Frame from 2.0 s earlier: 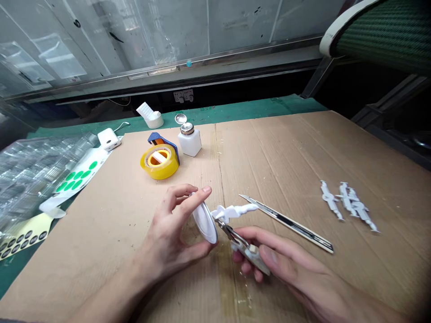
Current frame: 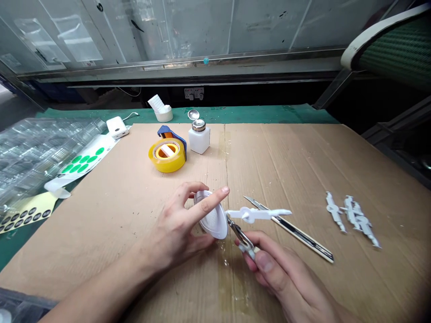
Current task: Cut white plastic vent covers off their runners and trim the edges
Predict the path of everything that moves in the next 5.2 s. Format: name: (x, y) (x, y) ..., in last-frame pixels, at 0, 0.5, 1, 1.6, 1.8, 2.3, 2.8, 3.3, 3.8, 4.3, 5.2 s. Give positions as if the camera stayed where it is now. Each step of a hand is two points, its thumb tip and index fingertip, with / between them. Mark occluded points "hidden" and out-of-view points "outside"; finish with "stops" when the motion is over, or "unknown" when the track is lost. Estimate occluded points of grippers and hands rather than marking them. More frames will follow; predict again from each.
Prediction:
white oval plastic vent cover: (213, 216) (211, 214) (207, 212) (172, 193) (172, 201) (186, 223) (210, 253) (214, 256) (214, 255) (214, 256) (216, 261)
white plastic runner: (258, 214) (242, 206) (243, 220) (243, 221) (277, 194) (320, 191) (316, 200) stops
cutting pliers with cream handles: (244, 240) (243, 237) (251, 235) (234, 255) stops
slim metal utility knife: (291, 229) (291, 229) (291, 229) (291, 229) (287, 218) (281, 199) (267, 247) (288, 244) (289, 244) (287, 245) (270, 239)
left hand: (204, 225)/(226, 190) (206, 226)/(225, 190) (209, 231)/(215, 177) (159, 171)/(189, 168) (154, 171)/(191, 177) (188, 191)/(225, 202) (213, 210)/(248, 231) (217, 212)/(244, 230) (215, 212)/(251, 226) (216, 213)/(251, 227) (220, 216)/(255, 233)
right hand: (254, 247)/(232, 241) (249, 241)/(233, 246) (254, 247)/(241, 242) (245, 239)/(240, 235) (273, 215)/(270, 206) (289, 205)/(280, 197) (274, 254)/(259, 231) (257, 250)/(259, 250) (255, 250)/(264, 254) (253, 249)/(264, 256) (252, 246)/(259, 240)

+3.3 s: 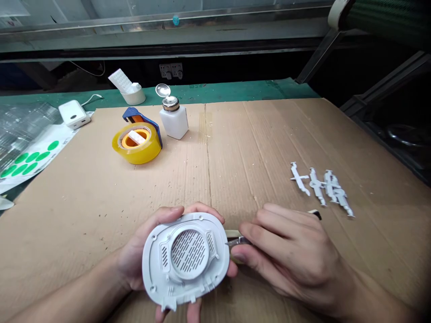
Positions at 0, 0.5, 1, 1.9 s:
slim metal utility knife: (269, 229) (270, 228) (269, 229) (251, 227)
left hand: (192, 205)/(222, 223) (190, 205)/(231, 215) (191, 206)/(230, 217) (196, 209)/(236, 221)

